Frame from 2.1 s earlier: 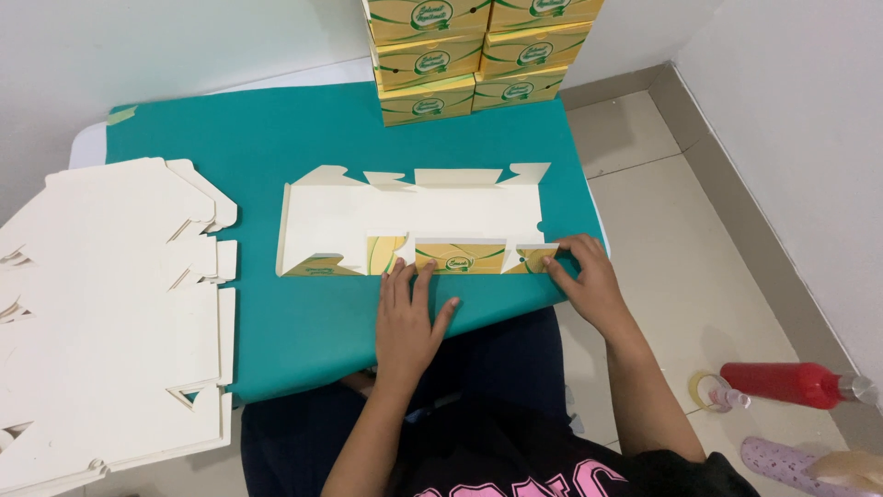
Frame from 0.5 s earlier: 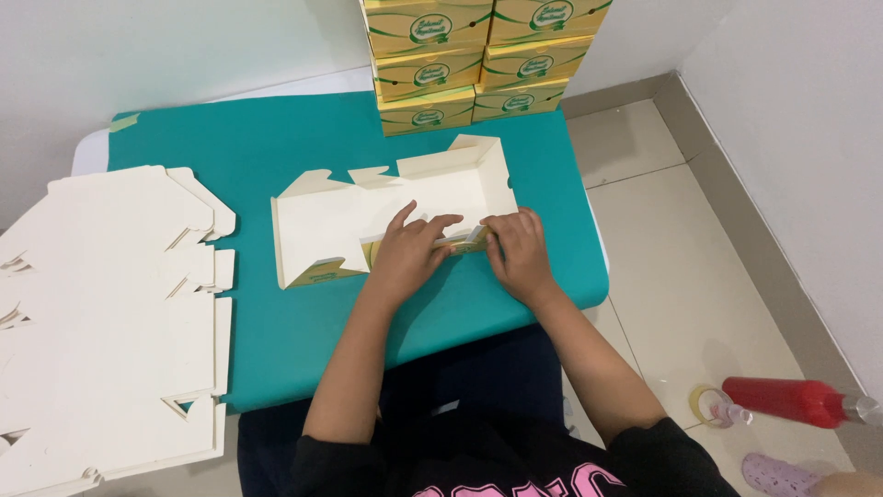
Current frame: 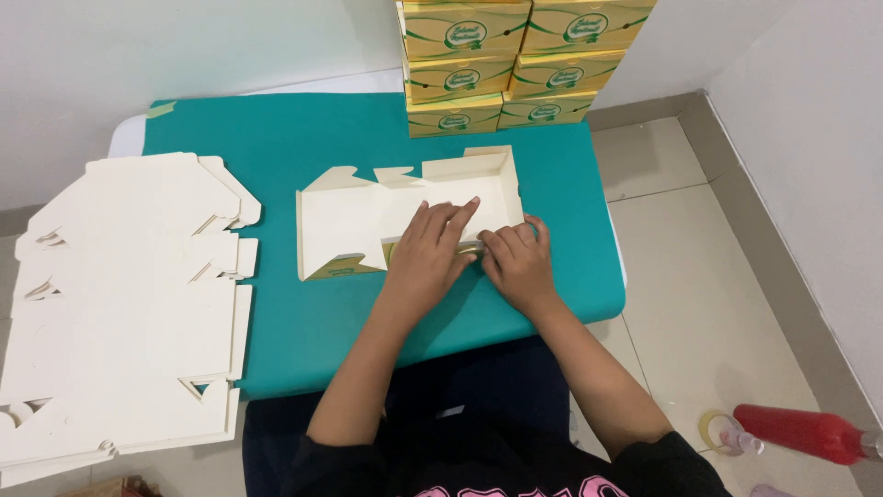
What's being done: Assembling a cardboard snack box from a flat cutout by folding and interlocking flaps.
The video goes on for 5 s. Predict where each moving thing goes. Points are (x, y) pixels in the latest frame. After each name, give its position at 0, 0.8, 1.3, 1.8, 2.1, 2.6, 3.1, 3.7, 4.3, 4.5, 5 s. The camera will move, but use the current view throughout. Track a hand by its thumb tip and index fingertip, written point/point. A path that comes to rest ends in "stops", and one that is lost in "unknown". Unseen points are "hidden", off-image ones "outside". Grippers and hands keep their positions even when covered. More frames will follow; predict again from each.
yellow and white cardboard snack box: (411, 207) (415, 204) (419, 194) (418, 197) (428, 190) (432, 190) (482, 235) (494, 227) (509, 221) (507, 217) (507, 214)
left hand: (473, 257)/(476, 197) (433, 252)/(429, 250) (451, 244)/(454, 246) (456, 242)/(459, 247) (474, 244)/(472, 252) (473, 252)/(478, 249) (417, 271)/(433, 266) (449, 294)/(445, 291) (453, 275)/(454, 267) (459, 276)/(457, 270) (461, 280)/(459, 274)
right hand: (486, 243)/(479, 234) (489, 241)/(478, 230) (490, 243)/(481, 232) (491, 243)/(481, 232) (491, 245)/(486, 236) (494, 248)/(488, 244) (534, 259)/(509, 242) (505, 295)/(503, 290) (518, 278)/(515, 276) (494, 286)/(503, 277) (493, 279)/(490, 264)

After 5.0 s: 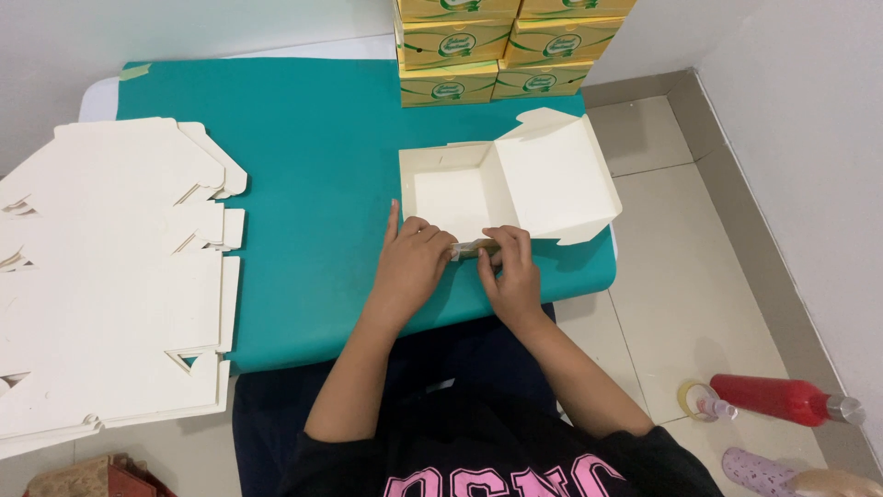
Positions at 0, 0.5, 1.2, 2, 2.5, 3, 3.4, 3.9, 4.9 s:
yellow and white cardboard snack box: (502, 184) (501, 183) (498, 183) (501, 183) (460, 187) (413, 126) (411, 129) (413, 145) (432, 151)
left hand: (454, 251)/(452, 246) (457, 252)/(450, 243) (443, 240)/(442, 228) (466, 272)/(468, 218) (385, 186)/(377, 157) (359, 148)/(352, 116) (334, 125)/(341, 108) (346, 131)/(343, 105) (381, 147)/(365, 98)
right hand: (486, 250)/(485, 234) (473, 252)/(471, 244) (475, 251)/(470, 244) (477, 254)/(464, 241) (487, 243)/(495, 247) (461, 152)/(444, 149) (494, 112)/(490, 139) (497, 94)/(465, 97) (479, 135)/(477, 74)

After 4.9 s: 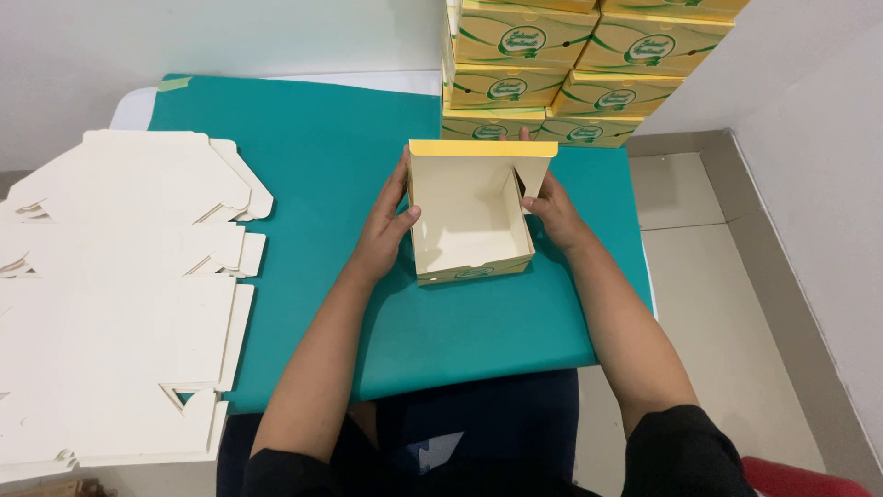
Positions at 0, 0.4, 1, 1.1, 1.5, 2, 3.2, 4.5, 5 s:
yellow and white cardboard snack box: (472, 211) (470, 212) (473, 219) (472, 219) (471, 220) (462, 210) (461, 196) stops
left hand: (420, 204)/(409, 151) (419, 204)/(408, 149) (413, 207)/(408, 155) (411, 206)/(408, 157) (408, 210)/(410, 160) (403, 210)/(405, 155) (432, 231)/(419, 186) (422, 220)/(393, 160) (444, 243)/(403, 162)
right hand: (523, 200)/(525, 135) (521, 203)/(523, 136) (520, 211)/(521, 137) (520, 212)/(520, 139) (516, 214)/(519, 141) (503, 212)/(510, 145) (488, 224)/(475, 194) (488, 211)/(502, 140) (472, 241)/(499, 143)

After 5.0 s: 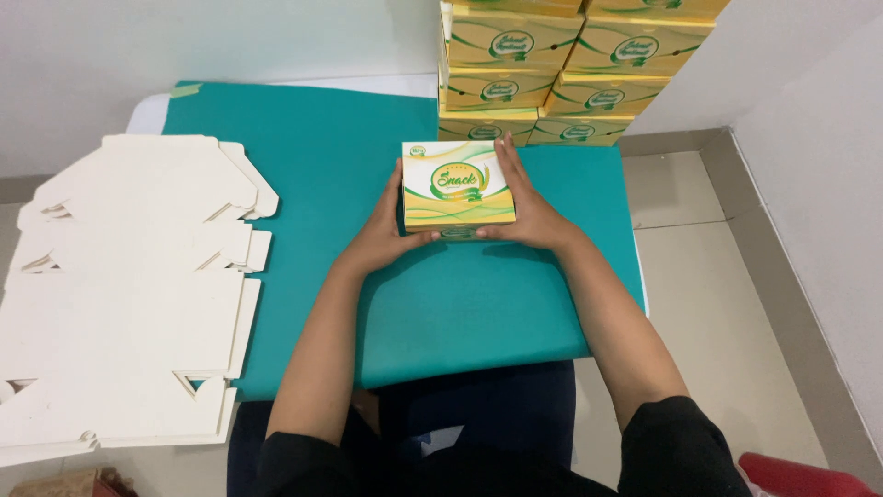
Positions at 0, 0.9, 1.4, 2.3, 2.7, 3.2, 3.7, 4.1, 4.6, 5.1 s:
yellow and white cardboard snack box: (458, 188) (381, 121) (395, 88) stops
flat cardboard box cutout: (135, 279) (135, 279) (135, 279) (135, 279) (137, 279) (135, 278) (346, 308) (472, 253) (474, 245) (470, 241)
left hand: (443, 234)/(402, 157) (349, 162)/(353, 120) (374, 126)/(371, 86) (72, 388)/(29, 365) (37, 434)/outside (45, 437)/(19, 400) (246, 444)/(256, 433) (472, 373)/(471, 332) (489, 369)/(470, 310) (479, 346)/(474, 306)
right hand: (470, 231)/(494, 136) (405, 157)/(406, 123) (424, 127)/(428, 88) (195, 432)/(174, 385) (220, 395)/(204, 373) (155, 388)/(128, 383) (453, 419)/(427, 412) (569, 325)/(546, 302) (482, 359)/(478, 323) (471, 365)/(475, 314)

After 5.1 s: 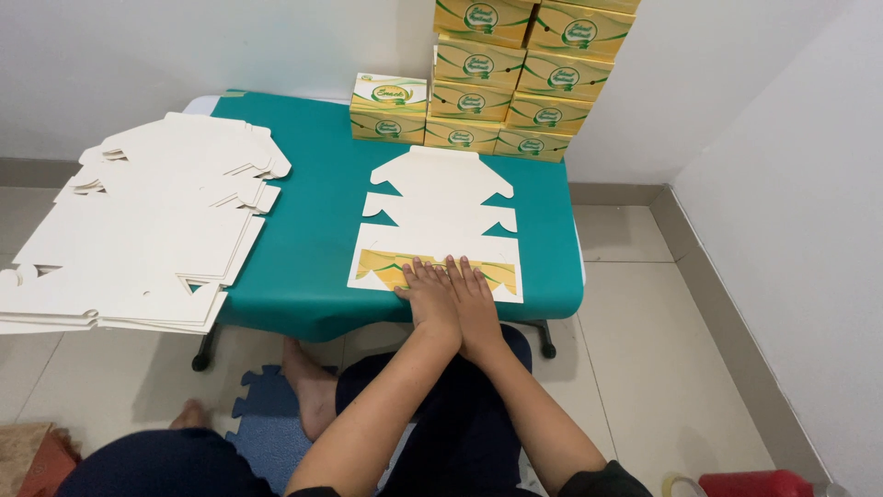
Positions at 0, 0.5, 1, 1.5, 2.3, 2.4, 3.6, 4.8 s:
left hand: (437, 295)/(435, 266) (432, 291)/(434, 266) (435, 293)/(437, 267) (430, 320)/(425, 263) (415, 310)/(421, 283) (425, 297)/(424, 257) (429, 287)/(427, 259) (377, 250)/(368, 229)
right hand: (428, 310)/(435, 265) (429, 310)/(435, 266) (433, 305)/(438, 265) (433, 307)/(431, 269) (440, 233)/(433, 217) (444, 202)/(437, 194) (428, 269)/(424, 250) (484, 259)/(488, 237)

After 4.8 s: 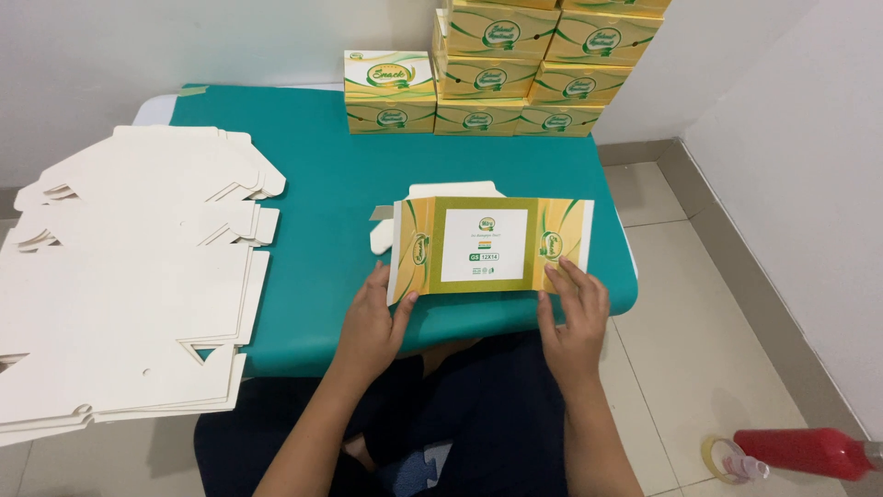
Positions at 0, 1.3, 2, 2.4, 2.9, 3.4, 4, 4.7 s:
flat cardboard box cutout: (484, 244) (460, 211) (448, 213) (554, 183) (463, 245) (438, 250) stops
left hand: (412, 295)/(396, 269) (480, 340)/(456, 286) (436, 344)/(424, 293) (437, 344)/(432, 296) (355, 308)/(374, 280) (330, 302)/(329, 278) (345, 337)/(340, 302) (348, 328)/(346, 306)
right hand: (541, 291)/(545, 267) (467, 290)/(465, 277) (521, 212)/(531, 203) (638, 224)/(652, 212) (462, 309)/(448, 302) (430, 358)/(451, 342) (360, 327)/(354, 297) (353, 329)/(353, 299)

